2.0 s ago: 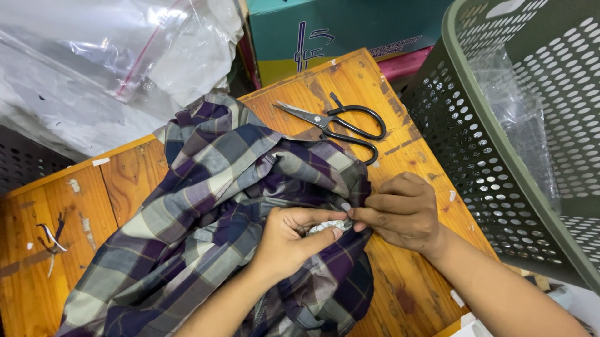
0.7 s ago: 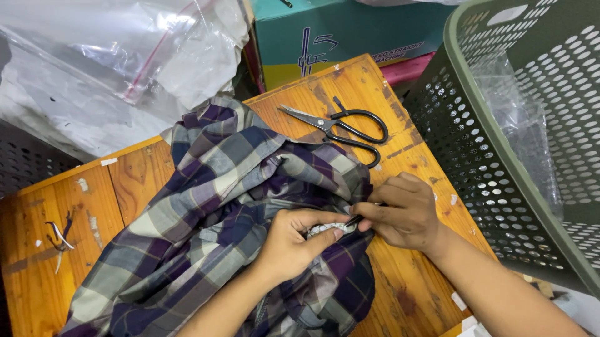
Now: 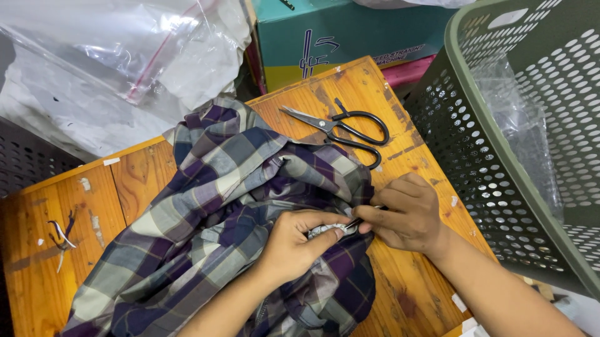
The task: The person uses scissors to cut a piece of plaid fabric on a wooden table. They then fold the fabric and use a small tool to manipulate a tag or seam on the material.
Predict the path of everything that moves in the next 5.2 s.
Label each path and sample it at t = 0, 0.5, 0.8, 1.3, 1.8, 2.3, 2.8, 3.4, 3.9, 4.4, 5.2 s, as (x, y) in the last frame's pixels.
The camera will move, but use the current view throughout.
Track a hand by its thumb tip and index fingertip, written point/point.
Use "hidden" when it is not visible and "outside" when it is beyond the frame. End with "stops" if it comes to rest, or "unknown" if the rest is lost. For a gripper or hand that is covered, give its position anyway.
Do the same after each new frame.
left hand: (341, 230)/(349, 220) (342, 228)/(349, 219) (342, 233)/(349, 227) (345, 239)/(350, 234) stops
right hand: (362, 229)/(357, 213) (367, 224)/(361, 209) (364, 231)/(355, 211) (366, 237)/(352, 219) (363, 238)/(349, 220) stops

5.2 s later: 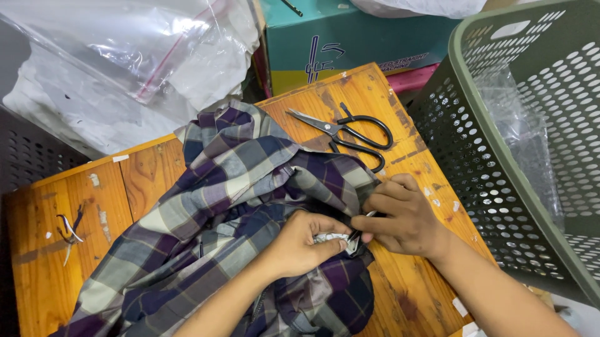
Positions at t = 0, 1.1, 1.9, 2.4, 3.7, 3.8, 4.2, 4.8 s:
purple and grey plaid shirt: (246, 233) (247, 233) (246, 234) (223, 258) (199, 275) (199, 276) (197, 275) (186, 291)
small black thread snips: (362, 227) (368, 226) (378, 227) (398, 218) (282, 243) (278, 249) (280, 251) (265, 268)
left hand: (347, 242)/(352, 234) (347, 241)/(356, 235) (346, 230)/(351, 208) (296, 239)/(299, 223) (247, 283)/(240, 263) (242, 281)/(237, 266) (238, 284)/(232, 267) (230, 286)/(224, 266)
right hand: (362, 238)/(355, 225) (373, 237)/(362, 223) (348, 230)/(350, 225) (376, 212)/(379, 218) (263, 245)/(253, 254) (254, 263)/(250, 258) (252, 258)/(247, 261) (263, 248)/(244, 258)

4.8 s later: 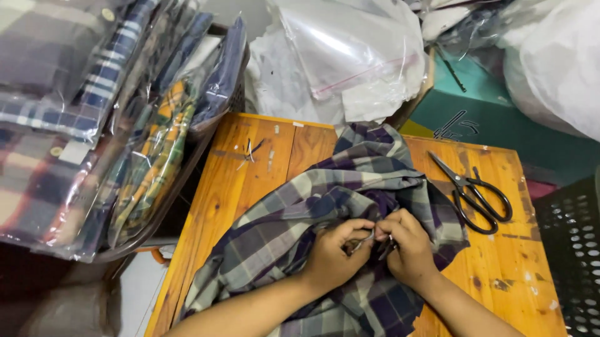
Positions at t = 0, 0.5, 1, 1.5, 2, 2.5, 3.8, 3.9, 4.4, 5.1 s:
purple and grey plaid shirt: (328, 229) (327, 230) (329, 228) (330, 222) (329, 222) (330, 224) (347, 218) stops
small black thread snips: (388, 246) (397, 246) (408, 241) (412, 238) (417, 233) hidden hidden hidden (416, 252) (406, 251)
left hand: (370, 240)/(372, 224) (377, 245)/(378, 237) (363, 228)/(369, 228) (358, 223)/(362, 224) (371, 237)/(372, 227) (370, 239)/(374, 234) (378, 259)/(387, 260) (378, 258)/(385, 261) (371, 250)/(373, 244) (344, 233)/(355, 229)
right hand: (392, 232)/(377, 230) (388, 231)/(382, 241) (415, 256)/(395, 211) (391, 234)/(389, 220) (403, 227)/(399, 216) (400, 224)/(400, 234) (409, 241)/(410, 249) (409, 241)/(412, 250) (396, 261)/(392, 240) (385, 244)/(384, 249)

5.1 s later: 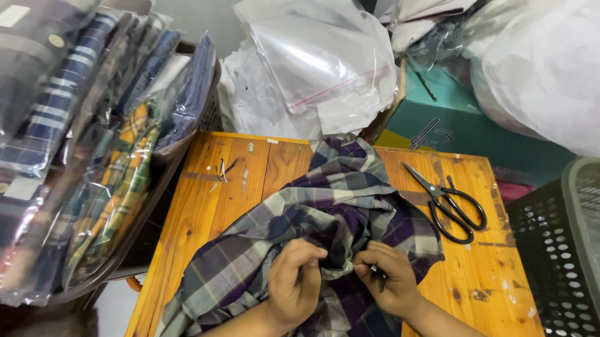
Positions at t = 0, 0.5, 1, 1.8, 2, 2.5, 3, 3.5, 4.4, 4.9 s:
purple and grey plaid shirt: (312, 242) (307, 253) (311, 244) stops
small black thread snips: (378, 272) (379, 272) (378, 268) (363, 267) (358, 266) (359, 263) (362, 273) stops
left hand: (311, 259)/(322, 255) (357, 280)/(366, 248) (343, 270)/(348, 264) (345, 269)/(345, 267) (343, 269)/(348, 267) (341, 267)/(339, 269) (348, 275)/(349, 274) stops
right hand: (356, 266)/(356, 270) (364, 268)/(359, 264) (356, 267)/(353, 262) (372, 267)/(355, 257) (370, 257)/(357, 264) (371, 245)/(361, 266) (377, 243)/(384, 274) (368, 244)/(381, 276) stops

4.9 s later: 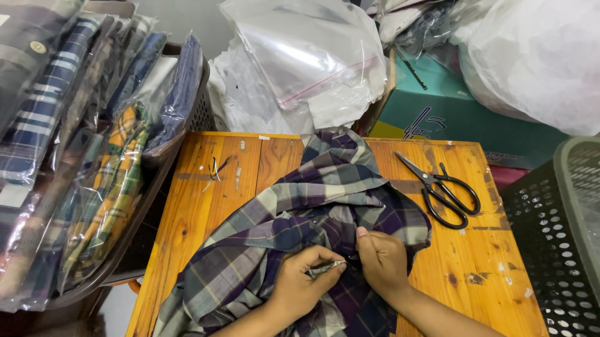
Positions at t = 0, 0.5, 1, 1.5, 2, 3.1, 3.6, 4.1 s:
small black thread snips: (353, 258) (350, 259) (348, 259) (348, 260) (378, 250) (368, 257) (369, 260) (362, 257)
right hand: (362, 230)/(374, 262) (359, 233)/(367, 265) (358, 234)/(370, 265) (358, 234)/(370, 265) (381, 264)/(364, 253) (347, 257)/(346, 256) (342, 262)/(350, 263) (370, 239)/(366, 258)

